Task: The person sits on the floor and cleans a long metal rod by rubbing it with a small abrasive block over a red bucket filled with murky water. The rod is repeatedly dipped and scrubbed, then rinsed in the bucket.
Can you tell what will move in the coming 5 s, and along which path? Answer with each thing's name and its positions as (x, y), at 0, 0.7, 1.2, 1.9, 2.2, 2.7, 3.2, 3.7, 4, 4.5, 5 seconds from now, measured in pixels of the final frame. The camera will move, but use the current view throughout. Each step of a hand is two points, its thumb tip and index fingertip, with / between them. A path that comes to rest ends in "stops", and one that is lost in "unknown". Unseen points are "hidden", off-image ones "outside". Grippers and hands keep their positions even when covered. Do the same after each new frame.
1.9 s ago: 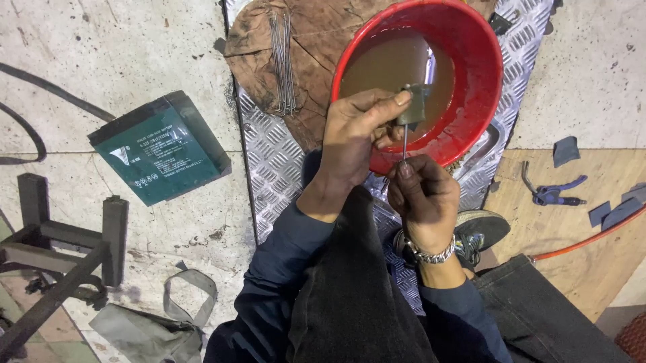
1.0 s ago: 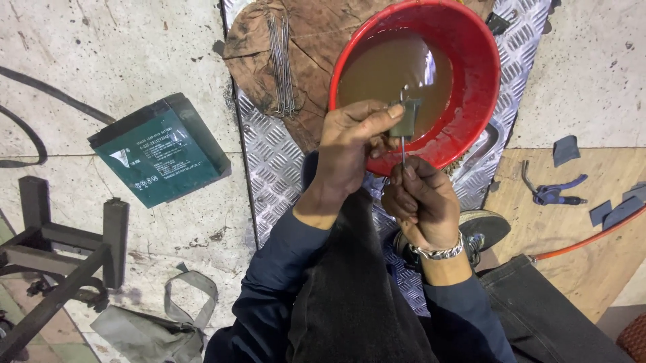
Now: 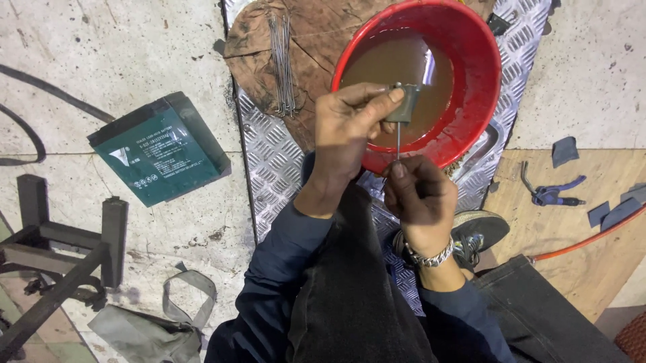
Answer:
thin metal spoke rod: (399, 137) (416, 106) (411, 105) (403, 105) (384, 81) (358, 74) (364, 74) (401, 121) (393, 113) (383, 130) (389, 130)
small folded grey-green sandpaper: (403, 103) (377, 93) (363, 102) (335, 147) (331, 160) (313, 155) (315, 155) (297, 124) (319, 116) (361, 102) (382, 115)
left hand: (401, 92)/(397, 93) (373, 100)/(375, 102) (367, 103)/(368, 98) (350, 138)/(359, 146) (368, 160)/(365, 156) (354, 150)/(354, 145) (355, 152)/(356, 146) (336, 110)/(329, 100) (369, 107)/(373, 44) (369, 114)/(360, 57) (364, 114)/(377, 96)
right hand: (399, 167)/(386, 173) (413, 120)/(421, 131) (417, 124)/(432, 110) (389, 144)/(387, 134) (373, 120)/(374, 120) (355, 117)/(359, 105) (360, 112)/(363, 103) (438, 147)/(413, 134) (405, 145)/(394, 141) (390, 167)/(390, 141) (392, 160)/(391, 150)

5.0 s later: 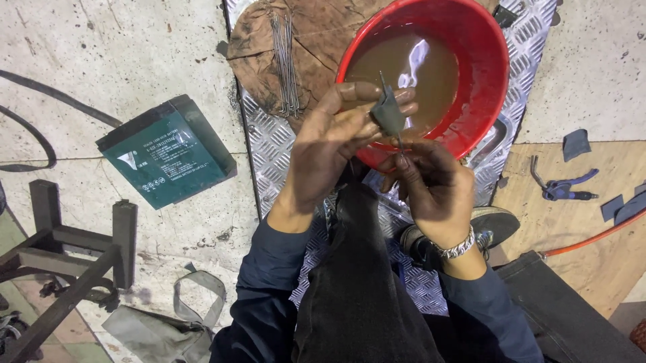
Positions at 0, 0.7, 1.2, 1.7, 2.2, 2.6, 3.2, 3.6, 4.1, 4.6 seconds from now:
thin metal spoke rod: (395, 129) (383, 130) (388, 132) (390, 123) (456, 77) (439, 65) (377, 115) (366, 93) (383, 72) (310, 121)
small folded grey-green sandpaper: (388, 114) (384, 110) (390, 110) (393, 108) (390, 105) (391, 115) (381, 137) (367, 123) (375, 118) (303, 142)
left hand: (369, 113)/(382, 95) (379, 110)/(381, 104) (385, 114)/(386, 111) (388, 107)/(389, 103) (387, 114)/(381, 94) (376, 117)/(374, 106) (377, 121)/(373, 119) (359, 106)/(361, 104) (215, 73)/(152, 41) (298, 132)/(287, 115)
right hand: (398, 159)/(397, 149) (390, 162)/(382, 152) (392, 159)/(385, 154) (394, 153)/(385, 149) (452, 119)/(430, 126) (404, 119)/(415, 105) (382, 135)/(391, 122) (379, 115)/(383, 111) (384, 113)/(391, 107) (315, 139)/(315, 134)

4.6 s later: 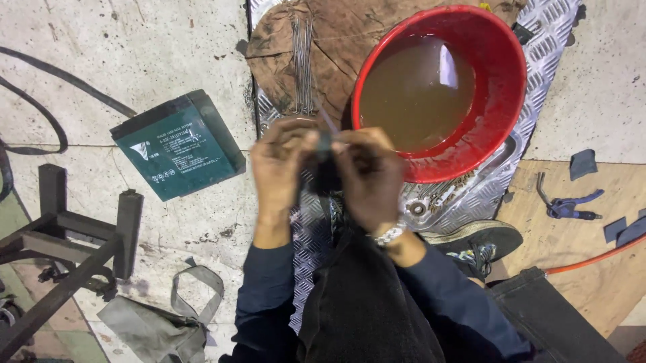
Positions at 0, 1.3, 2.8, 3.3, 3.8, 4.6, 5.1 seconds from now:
small folded grey-green sandpaper: (322, 145) hidden (375, 178) (416, 173) (388, 150) (347, 116) (362, 141)
thin metal spoke rod: hidden hidden hidden (497, 179) hidden hidden (373, 96)
right hand: (335, 143)/(335, 138) (385, 209)/(383, 199) (409, 190)/(412, 192) (490, 194)/(484, 182) (425, 138)/(427, 136) (385, 151)/(382, 151) (365, 161)/(365, 156)

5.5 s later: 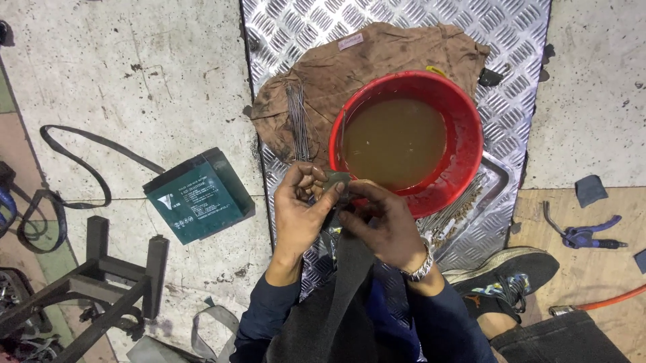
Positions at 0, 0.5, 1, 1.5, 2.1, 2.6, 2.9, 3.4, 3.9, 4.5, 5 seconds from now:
small folded grey-green sandpaper: (336, 185) (343, 183) (387, 154) (383, 162) (378, 172) (364, 173) (362, 173) (369, 164) (368, 178) (362, 179) (379, 164)
thin metal spoke rod: (343, 146) (367, 140) (354, 152) (343, 163) (339, 145) (333, 147) (356, 150) (361, 153) stops
left hand: (342, 185)/(324, 176) (351, 209)/(334, 177) (334, 197)/(331, 191) (326, 185)/(323, 184) (329, 191)/(327, 191) (328, 191)/(329, 188) (333, 195)/(337, 195) (338, 197)/(343, 199) stops
right hand: (334, 217)/(337, 197) (353, 171)/(355, 172) (391, 149)/(392, 141) (398, 158)/(398, 135) (373, 167)/(378, 164) (357, 168)/(360, 168) (351, 174)/(358, 172) (353, 159)/(368, 161) (351, 167)/(364, 182) (344, 170)/(355, 180) (364, 144)/(378, 162)

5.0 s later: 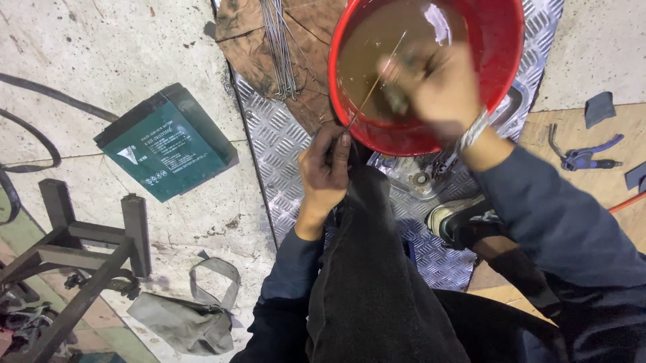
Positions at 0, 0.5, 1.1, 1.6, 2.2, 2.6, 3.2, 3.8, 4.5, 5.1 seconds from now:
small folded grey-green sandpaper: (398, 91) (398, 88) (386, 100) (388, 100) (390, 94) (393, 88) (393, 97) (385, 112) (412, 80) (398, 86)
right hand: (378, 64)/(396, 88) (370, 71)/(388, 104) (361, 91)/(377, 100) (360, 91)/(374, 103) (363, 88)/(379, 104) (364, 83)/(384, 102) (365, 86)/(379, 92) (358, 102)/(371, 111) (375, 74)/(381, 87) (367, 85)/(384, 101)

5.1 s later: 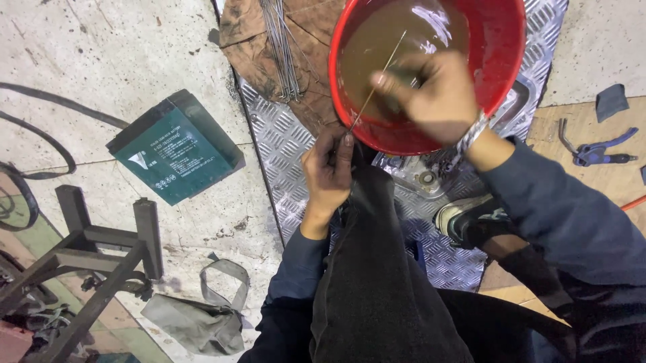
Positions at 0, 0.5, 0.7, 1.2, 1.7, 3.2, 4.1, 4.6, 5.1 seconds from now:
small folded grey-green sandpaper: (398, 86) (386, 110) (399, 76) (378, 116) hidden (398, 87) (378, 110) (402, 82) (384, 112)
right hand: (367, 86)/(384, 101) (354, 96)/(371, 111) (371, 73)/(395, 99) (353, 113)/(375, 129) (424, 74)/(439, 84) (370, 75)/(384, 104) (353, 105)/(367, 116) (376, 70)/(391, 96) (360, 103)/(372, 117)

